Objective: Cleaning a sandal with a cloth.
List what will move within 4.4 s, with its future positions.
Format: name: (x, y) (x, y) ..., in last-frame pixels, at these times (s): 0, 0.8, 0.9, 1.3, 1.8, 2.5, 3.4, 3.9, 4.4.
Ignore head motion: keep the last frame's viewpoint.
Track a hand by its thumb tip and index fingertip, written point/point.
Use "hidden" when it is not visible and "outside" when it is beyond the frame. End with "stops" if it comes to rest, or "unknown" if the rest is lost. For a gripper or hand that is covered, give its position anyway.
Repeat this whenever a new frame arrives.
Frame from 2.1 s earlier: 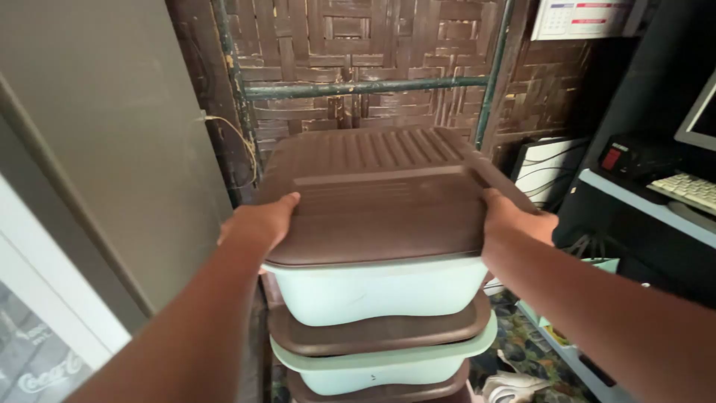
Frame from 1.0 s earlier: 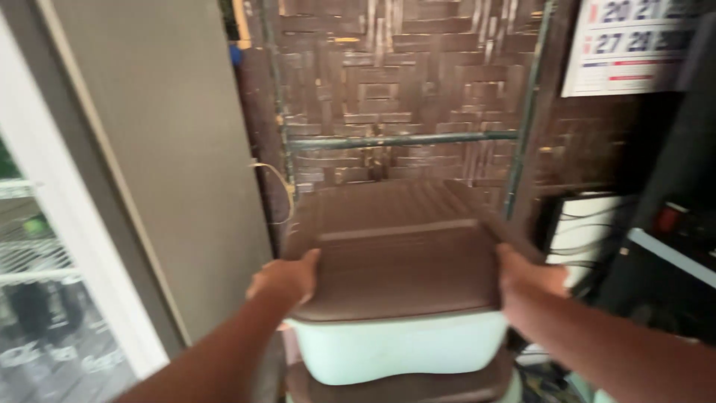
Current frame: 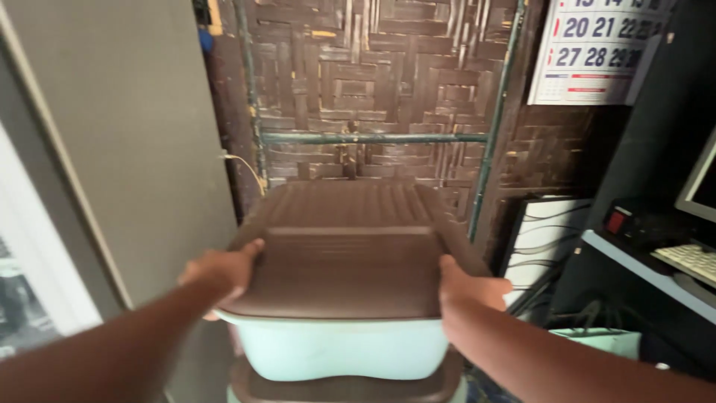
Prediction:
mint green drawer of shoes: (341, 346) (341, 346) (341, 346) (341, 346) (353, 354) (352, 402) outside outside outside
left hand: (259, 241)/(221, 266) (192, 269)/(204, 296) (190, 269)/(208, 297) (180, 283)/(210, 309) (225, 306)/(285, 306) (247, 344)/(319, 348) outside (291, 365)/(297, 376) (321, 382)/(287, 314)
right hand: (449, 258)/(501, 293) (476, 252)/(478, 275) (483, 254)/(479, 271) (475, 258)/(478, 275) (486, 271)/(458, 295) (485, 314)/(448, 335) (464, 377)/(452, 394) (456, 340)/(449, 362) (430, 360)/(447, 319)

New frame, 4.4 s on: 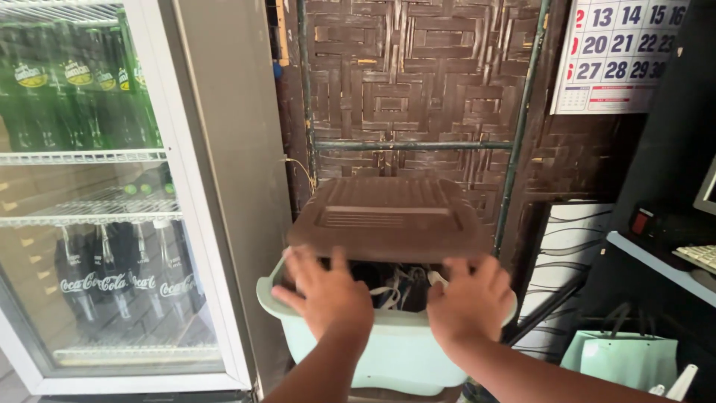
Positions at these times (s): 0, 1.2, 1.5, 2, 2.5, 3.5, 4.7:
mint green drawer of shoes: (386, 322) (386, 328) (383, 320) (389, 321) (387, 323) (392, 328) (390, 346)
left hand: (359, 291)/(337, 247) (396, 314)/(392, 311) (322, 264)/(317, 260) (291, 263)/(281, 252) (285, 262)/(285, 262) (285, 266)/(278, 271) (266, 302)/(261, 321)
right hand: (438, 290)/(453, 263) (413, 282)/(405, 241) (436, 266)/(439, 242) (494, 286)/(487, 233) (501, 290)/(496, 243) (410, 299)/(395, 252) (403, 287)/(392, 247)

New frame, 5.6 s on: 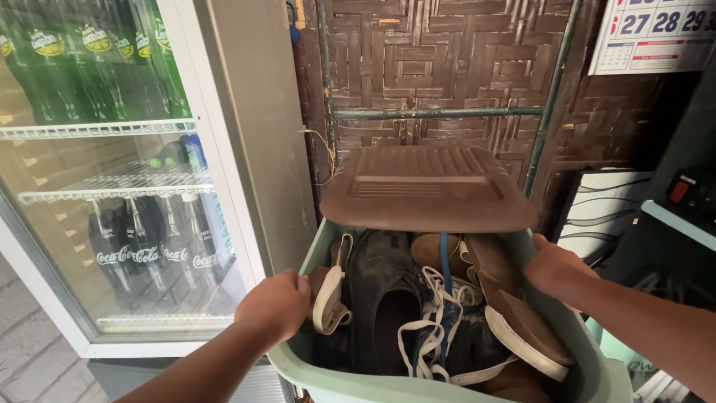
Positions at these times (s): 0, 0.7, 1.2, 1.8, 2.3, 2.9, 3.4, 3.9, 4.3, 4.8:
mint green drawer of shoes: (436, 319) (428, 323) (432, 334) (437, 351) (485, 383) (539, 382) outside outside outside outside
left hand: (303, 275)/(295, 290) (314, 269)/(306, 231) (313, 287)/(306, 255) (307, 327)/(301, 302) (355, 365)/(345, 334) (429, 389)/(397, 344) (511, 354)/(495, 335) (535, 325)/(531, 316) (549, 328)/(547, 318) (546, 329)/(545, 320)
right hand: (539, 264)/(541, 230) (535, 259)/(539, 238) (546, 277)/(547, 260) (572, 318)/(568, 292) (647, 371)/(640, 338) outside outside outside outside outside

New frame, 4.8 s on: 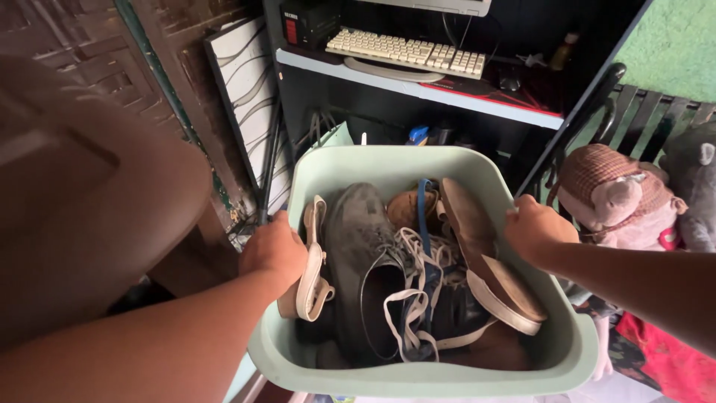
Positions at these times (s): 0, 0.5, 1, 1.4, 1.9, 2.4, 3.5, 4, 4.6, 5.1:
left hand: (291, 232)/(284, 223) (286, 231)/(281, 220) (285, 237)/(280, 231) (280, 241)/(276, 234) (280, 240)/(275, 235) (283, 238)/(278, 229) (285, 240)/(280, 234) (285, 241)/(280, 236) (288, 246)/(283, 233) (275, 244)/(269, 238)
right hand: (511, 210)/(518, 206) (506, 213)/(514, 207) (511, 216)/(519, 209) (508, 211)/(516, 202) (505, 214)/(514, 207) (506, 218)/(515, 211) (510, 222)/(518, 216) (509, 223)/(517, 215) (512, 223)/(519, 215) (497, 203)/(503, 195)

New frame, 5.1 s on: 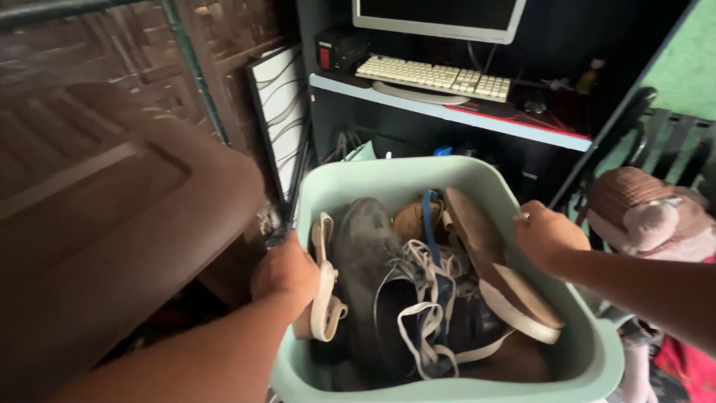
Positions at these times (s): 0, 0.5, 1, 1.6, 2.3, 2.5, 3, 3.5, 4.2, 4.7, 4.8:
mint green drawer of shoes: (431, 285) (429, 285) (427, 278) (430, 277) (432, 286) (441, 294) (469, 309) (537, 352) outside outside outside
left hand: (303, 250)/(296, 244) (302, 250)/(296, 244) (306, 246)/(300, 242) (309, 246)/(303, 239) (311, 253)/(305, 245) (322, 260)/(315, 257) (347, 274)/(340, 266) (395, 301)/(385, 289) (509, 401)/(482, 362) outside/(489, 368) outside/(490, 370)
right hand: (518, 215)/(524, 209) (520, 225)/(525, 219) (522, 231)/(527, 226) (526, 226)/(533, 220) (532, 240)/(537, 235) (541, 251)/(546, 248) (576, 283)/(580, 279) (644, 339)/(652, 335) outside outside outside

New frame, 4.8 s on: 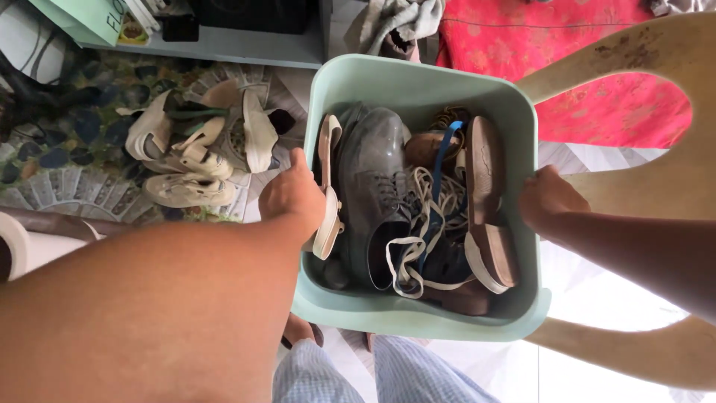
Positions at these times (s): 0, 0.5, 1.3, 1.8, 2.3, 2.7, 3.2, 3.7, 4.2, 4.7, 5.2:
mint green drawer of shoes: (421, 201) (425, 208) (431, 153) stops
grey cloth: (403, 25) (403, 25) (403, 25) (403, 25) (403, 25) (403, 25) (391, 14) (368, 7) (365, 4) (382, 114) (373, 151)
left hand: (327, 190)/(301, 167) (310, 190)/(296, 162) (361, 192)/(360, 139) (356, 175)/(348, 122) (366, 149)/(363, 101) (380, 95)/(379, 81) (374, 88)/(371, 83) (359, 92)/(354, 81) (352, 109)/(322, 56) (335, 97)/(321, 98) (354, 149)/(330, 134)
right hand: (527, 176)/(539, 183) (523, 184)/(540, 183) (459, 160)/(492, 123) (433, 154)/(479, 108) (434, 149)/(460, 120) (424, 118)/(433, 94) (407, 87)/(401, 55) (413, 26)/(413, 36) outside/(357, 18) (429, 117)/(415, 129) (454, 183)/(479, 171)

